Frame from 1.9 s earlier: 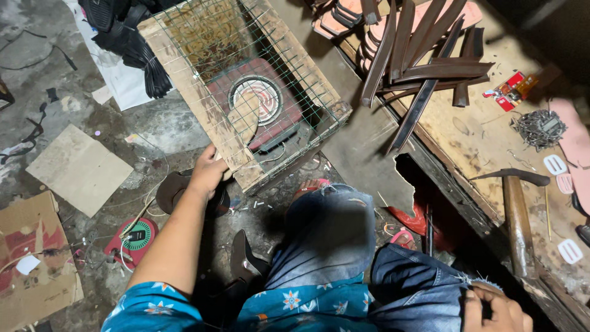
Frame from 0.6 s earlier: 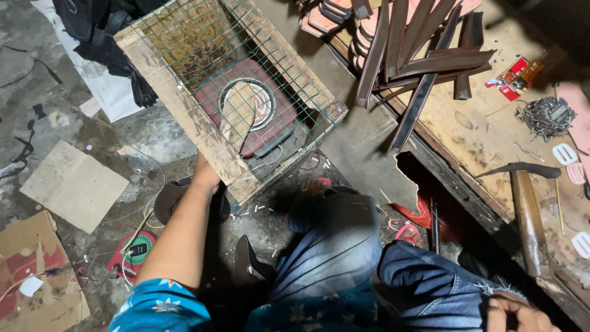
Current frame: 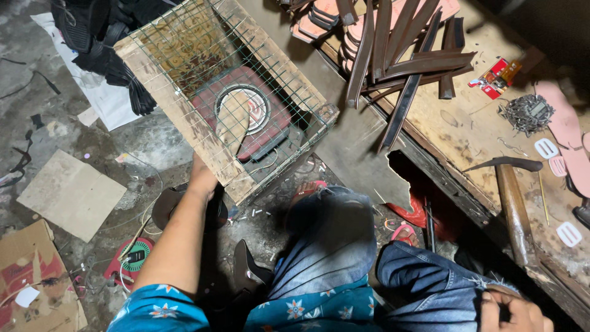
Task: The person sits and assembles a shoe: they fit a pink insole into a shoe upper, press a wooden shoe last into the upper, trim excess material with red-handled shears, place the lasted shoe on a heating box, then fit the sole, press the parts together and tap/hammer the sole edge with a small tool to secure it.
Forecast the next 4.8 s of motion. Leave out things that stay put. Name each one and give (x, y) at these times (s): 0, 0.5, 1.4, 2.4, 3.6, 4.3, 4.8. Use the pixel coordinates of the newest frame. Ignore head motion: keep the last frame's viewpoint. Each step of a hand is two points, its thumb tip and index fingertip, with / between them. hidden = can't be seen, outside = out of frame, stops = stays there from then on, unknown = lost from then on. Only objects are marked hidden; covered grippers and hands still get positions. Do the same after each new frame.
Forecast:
wooden shoe last with pink insole: (232, 124) (137, 172) (359, 238) (399, 273) (404, 263) stops
black shoe upper with brown trim: hidden hidden outside (434, 306) (141, 148) (239, 111) (236, 112)
left hand: (232, 151)/(211, 132) (158, 189)/(132, 184) (306, 234)/(344, 222) (370, 270)/(365, 233) (123, 184)/(131, 181) (215, 133)/(212, 130) (212, 130)/(211, 129)
right hand: (487, 298)/(495, 300) (462, 305)/(476, 293) outside outside/(407, 327) (458, 302)/(472, 297) (437, 295)/(456, 286) (438, 296)/(455, 285)

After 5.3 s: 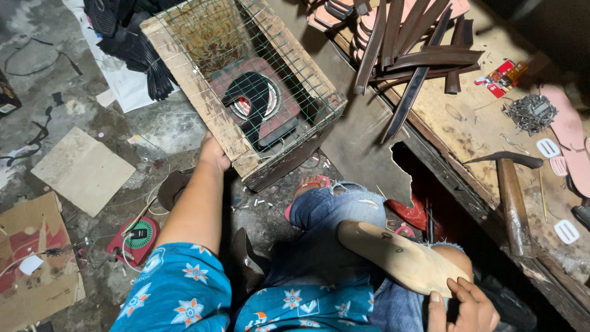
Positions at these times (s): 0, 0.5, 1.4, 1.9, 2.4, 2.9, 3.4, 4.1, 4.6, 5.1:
wooden shoe last with pink insole: (404, 257) (403, 259) (402, 257) (410, 266) (410, 266) (410, 266) (410, 266) (436, 300) (434, 296) (433, 295)
black shoe upper with brown trim: (252, 97) (256, 89) (192, 132) (381, 191) (441, 259) (422, 271) (416, 273) (446, 307) stops
left hand: (229, 114)/(226, 109) (244, 102)/(236, 87) (182, 153)/(177, 146) (300, 221)/(314, 189) (368, 231)/(371, 204) (352, 215)/(339, 207) (338, 220)/(331, 210) (370, 246)/(370, 242) (361, 244)/(362, 240) (362, 240)/(363, 248)
right hand: (433, 293)/(450, 284) (433, 295)/(449, 287) (436, 291)/(455, 280) (462, 294)/(468, 261) (501, 288)/(498, 284) (464, 280)/(463, 285) (455, 276)/(457, 283) (482, 318)/(487, 323) stops

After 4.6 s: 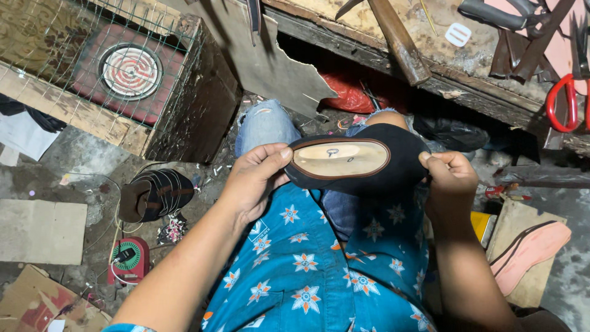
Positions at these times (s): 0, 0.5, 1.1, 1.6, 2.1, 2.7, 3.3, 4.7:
wooden shoe last with pink insole: (343, 159) (340, 158) (377, 190) (359, 229) (348, 221) (269, 114) (267, 123) (256, 131)
black shoe upper with brown trim: (387, 164) (385, 162) (419, 154) (363, 139) (349, 137) (253, 66) (244, 83) (274, 135)
left hand: (284, 152)/(289, 148) (285, 148)/(293, 155) (306, 221)/(322, 180) (384, 118)/(379, 80) (360, 96)/(353, 95) (228, 44)/(238, 51) (213, 68)/(222, 71) (249, 90)/(256, 96)
right hand: (428, 157)/(431, 158) (427, 157)/(429, 160) (479, 116)/(479, 116) (383, 65)/(387, 53) (360, 60)/(357, 51) (335, 156)/(320, 164) (310, 174)/(317, 143) (305, 189)/(317, 149)

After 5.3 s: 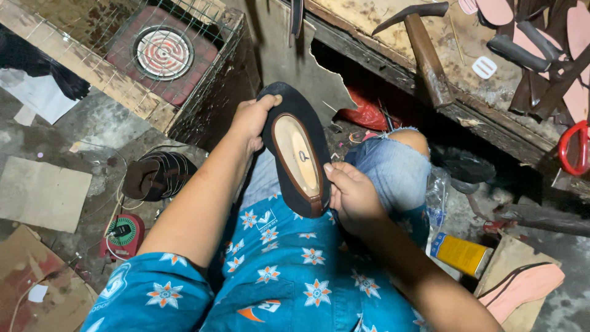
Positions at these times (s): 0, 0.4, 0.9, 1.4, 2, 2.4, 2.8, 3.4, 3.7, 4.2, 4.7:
wooden shoe last with pink insole: (294, 150) (293, 154) (300, 145) (300, 147) (286, 134) (285, 134) (278, 127) (343, 125) (373, 148) (364, 181) (378, 179)
black shoe upper with brown trim: (295, 124) (294, 122) (294, 116) (294, 115) (293, 113) (292, 113) (255, 84) (362, 117) (384, 118) (390, 194) (402, 196)
left hand: (279, 97)/(283, 101) (278, 99)/(280, 107) (271, 97)/(275, 103) (268, 97)/(274, 100) (258, 96)/(266, 98) (259, 96)/(268, 99) (216, 56)/(213, 50) (358, 168)/(339, 125) (373, 171)/(364, 129) (386, 166)/(383, 152) (399, 171)/(396, 135)
right hand: (330, 166)/(323, 169) (327, 167)/(328, 177) (345, 160)/(337, 152) (328, 189)/(342, 158) (341, 183)/(337, 182) (337, 183)/(336, 182) (356, 165)/(358, 150) (370, 158)/(391, 110) (392, 153)/(428, 120) (404, 158)/(411, 132) (434, 128)/(431, 128)

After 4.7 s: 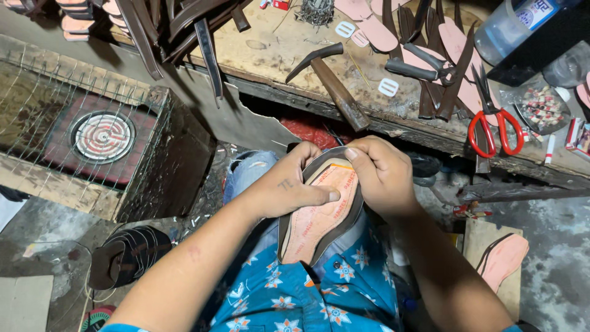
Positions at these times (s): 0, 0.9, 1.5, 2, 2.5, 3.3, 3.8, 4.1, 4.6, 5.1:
wooden shoe last with pink insole: (320, 210) (317, 217) (214, 170) (189, 172) (196, 157) (219, 147) (242, 173) (250, 179) (244, 167) (234, 142)
black shoe upper with brown trim: (345, 219) (343, 222) (240, 157) (215, 152) (216, 135) (238, 133) (281, 177) (234, 193) (291, 170) (243, 121)
grey-handled lasting pincers: (422, 66) (422, 66) (422, 66) (422, 66) (424, 67) (385, 178) (328, 193) (342, 209) (323, 192) (277, 145)
left hand: (334, 198)/(326, 165) (331, 204)/(339, 181) (211, 157)/(200, 133) (179, 162)/(168, 142) (182, 133)/(174, 114) (221, 148)/(208, 112) (284, 193)/(285, 158) (302, 211)/(307, 179) (288, 189)/(289, 158) (241, 138)/(231, 106)
right hand: (353, 153)/(351, 153) (356, 180)/(348, 174) (463, 119)/(472, 118) (438, 100)/(452, 86) (434, 82)/(446, 66) (378, 192)/(376, 188) (335, 234)/(320, 222) (350, 248)/(336, 211) (327, 220)/(334, 197) (286, 171)/(297, 154)

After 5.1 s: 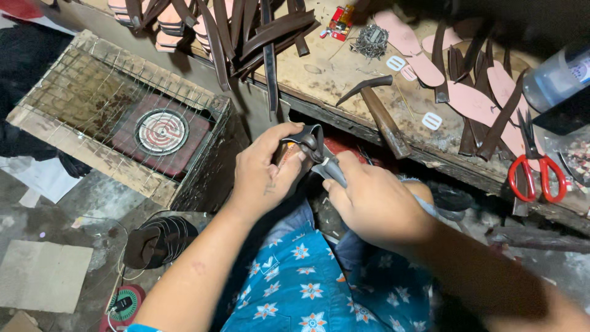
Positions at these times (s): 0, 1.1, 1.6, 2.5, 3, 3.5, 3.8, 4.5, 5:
wooden shoe last with pink insole: (291, 157) (273, 175) (270, 165) (261, 169) (312, 200) (320, 216) (319, 215) (350, 205) (334, 199)
black shoe upper with brown trim: (302, 140) (276, 131) (255, 151) (267, 134) (340, 209) (347, 232) (346, 230) (353, 224) (356, 211)
grey-handled lasting pincers: (324, 163) (287, 161) (276, 180) (293, 256) stops
wooden-handled cobbler hammer: (381, 116) (381, 116) (381, 116) (381, 116) (420, 154) (417, 232) (401, 228) (434, 136) (436, 146)
left hand: (298, 155)/(294, 126) (256, 142)/(265, 127) (254, 154)/(256, 143) (256, 160)/(233, 132) (330, 190)/(337, 174) (339, 207)/(344, 203) (339, 208)/(344, 204) (348, 212)/(332, 173) (345, 195)/(342, 177)
right hand: (331, 189)/(342, 175) (299, 191)/(309, 176) (292, 201)/(294, 189) (357, 160)/(362, 143) (402, 186)/(420, 176) (400, 245)/(406, 240) (395, 244)/(406, 240) (424, 151)/(438, 148) (320, 273)/(317, 252)

